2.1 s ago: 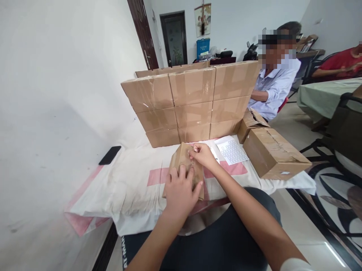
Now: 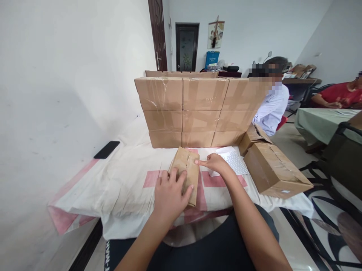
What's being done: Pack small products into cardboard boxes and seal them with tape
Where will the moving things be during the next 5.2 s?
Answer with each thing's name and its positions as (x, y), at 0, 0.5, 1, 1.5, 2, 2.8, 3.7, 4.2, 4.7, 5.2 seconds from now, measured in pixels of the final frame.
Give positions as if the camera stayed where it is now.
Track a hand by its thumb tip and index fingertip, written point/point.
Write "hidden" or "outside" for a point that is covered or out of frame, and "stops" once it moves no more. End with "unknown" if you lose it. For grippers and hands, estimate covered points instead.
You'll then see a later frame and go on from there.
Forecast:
small taped cardboard box: (184, 173) (172, 175) (159, 170) (145, 166) stops
sheet of sticker labels: (233, 161) (231, 163) (228, 161) (224, 156) (233, 167) (230, 185) (230, 188) (231, 190) (231, 189) (228, 188)
left hand: (190, 185)/(185, 173) (171, 175)/(170, 170) (167, 167)/(171, 156) (188, 157)/(188, 157) (229, 160)/(228, 153) (232, 170)/(233, 165) (232, 171)/(231, 170) (236, 175)/(234, 175) (237, 177)/(237, 175) (236, 172)/(234, 169)
right hand: (196, 163)/(210, 162) (232, 153)/(236, 158) (228, 158)/(237, 157) (228, 152)/(226, 152) (241, 166)/(236, 168) (237, 174)/(234, 180) (237, 177)/(233, 179) (241, 182)/(237, 185) (241, 181)/(236, 183) (239, 175)/(235, 180)

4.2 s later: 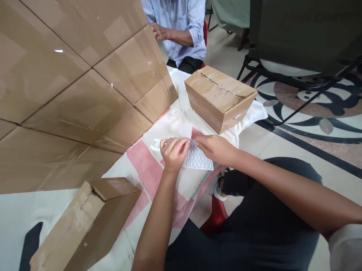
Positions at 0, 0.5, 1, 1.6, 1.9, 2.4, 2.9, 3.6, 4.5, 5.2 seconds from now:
small taped cardboard box: (85, 226) (85, 226) (85, 226) (85, 226) (85, 226) (85, 226) (85, 226) (85, 226) (103, 232) (104, 237)
sheet of sticker labels: (197, 154) (197, 152) (193, 154) (190, 154) (191, 153) (193, 144) (189, 137) (188, 133) stops
small white sticker label: hidden hidden hidden hidden hidden (174, 149) (170, 150) (158, 150) (130, 207) (134, 205)
left hand: (188, 141)/(188, 141) (191, 141)/(190, 138) (185, 138)/(182, 135) (178, 138)/(177, 137) (177, 139)/(172, 133) (177, 140)/(179, 137) (171, 141)/(174, 140) (85, 194)/(86, 185) (103, 221)/(96, 203) (106, 223)/(95, 206)
right hand: (197, 144)/(197, 148) (197, 142)/(196, 145) (191, 138)/(192, 144) (183, 137)/(185, 144) (182, 136)/(184, 143) (182, 132)/(184, 138) (178, 127)/(173, 116) (155, 152)/(152, 156) (130, 206)/(136, 206) (131, 208)/(139, 205)

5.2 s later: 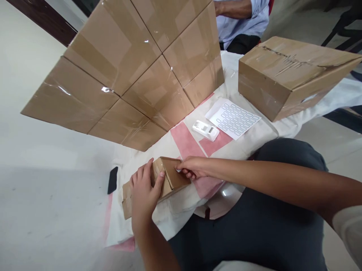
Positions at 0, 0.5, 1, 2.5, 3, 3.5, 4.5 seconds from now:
small taped cardboard box: (157, 183) (158, 183) (158, 183) outside (309, 77) (262, 61) (262, 61)
small cardboard box with loose flaps: hidden hidden hidden (110, 138) (110, 138) (110, 138) (97, 141)
left hand: (161, 172)/(154, 160) (160, 171)/(154, 159) (160, 170)/(154, 159) (161, 197)/(161, 188) (161, 196)/(161, 189) (138, 194)/(144, 186) (111, 143)/(104, 147)
right hand: (175, 170)/(181, 170) (173, 175)/(186, 175) (189, 176)/(183, 158) outside unknown

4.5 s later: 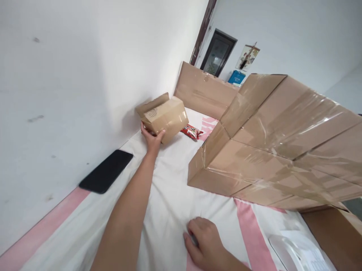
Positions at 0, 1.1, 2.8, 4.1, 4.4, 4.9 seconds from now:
small cardboard box with loose flaps: (164, 118) (160, 116) outside hidden hidden hidden
red snack packet: (192, 132) (186, 126) outside hidden outside outside
left hand: (162, 131)/(149, 122) (169, 131)/(147, 121) (220, 255)/(213, 218) outside outside outside
right hand: (189, 236)/(191, 241) (185, 133)/(189, 133) outside unknown

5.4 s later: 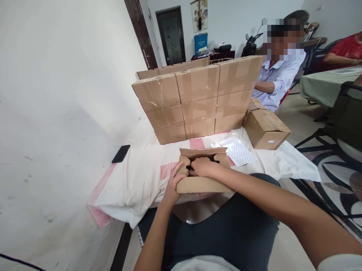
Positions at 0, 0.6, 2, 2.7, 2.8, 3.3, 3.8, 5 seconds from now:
small cardboard box with loose flaps: (204, 172) (205, 173) (187, 154) (191, 154) (191, 155) (191, 155) (186, 155) (179, 150)
white tape dispenser: (216, 146) (216, 146) (216, 146) (220, 149) (219, 149) (219, 147) (220, 147) (234, 152)
left hand: (184, 181)/(187, 179) (185, 181)/(187, 178) (187, 161)/(180, 148) (194, 163)/(189, 149) (194, 163)/(189, 149) (195, 163)/(190, 149) (184, 159)/(180, 148) (228, 164)/(229, 160)
right hand: (190, 172)/(194, 172) (196, 154)/(191, 154) (220, 143)/(223, 149) (218, 144)/(220, 150) (217, 145)/(220, 149) (217, 147)/(219, 149) (218, 143)/(219, 148) (230, 161)/(233, 162)

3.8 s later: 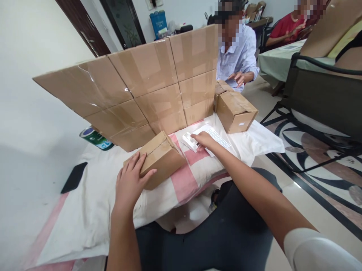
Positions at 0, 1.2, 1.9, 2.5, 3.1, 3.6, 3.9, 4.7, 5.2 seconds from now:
small cardboard box with loose flaps: (156, 160) (146, 156) stops
white tape dispenser: (191, 142) (205, 148) (203, 149) (208, 151) (209, 152) (209, 151) (208, 150) (208, 150) (210, 152)
strip of clear tape: hidden hidden (206, 155) (213, 157) (218, 160) stops
left hand: (151, 167)/(144, 154) (204, 158)/(205, 153) (201, 158)/(203, 155) (201, 159)/(202, 155) (201, 160)/(202, 156) (202, 158)/(201, 156) (200, 154)/(200, 154) (200, 156)/(200, 159) (200, 155)/(194, 159)
right hand: (191, 136)/(194, 142) (205, 155)/(208, 156) (209, 156)/(218, 159) (216, 158)/(228, 165) (224, 161)/(234, 171) (224, 160)/(231, 171) (222, 160)/(232, 170) (220, 161)/(233, 170) (219, 161)/(231, 170)

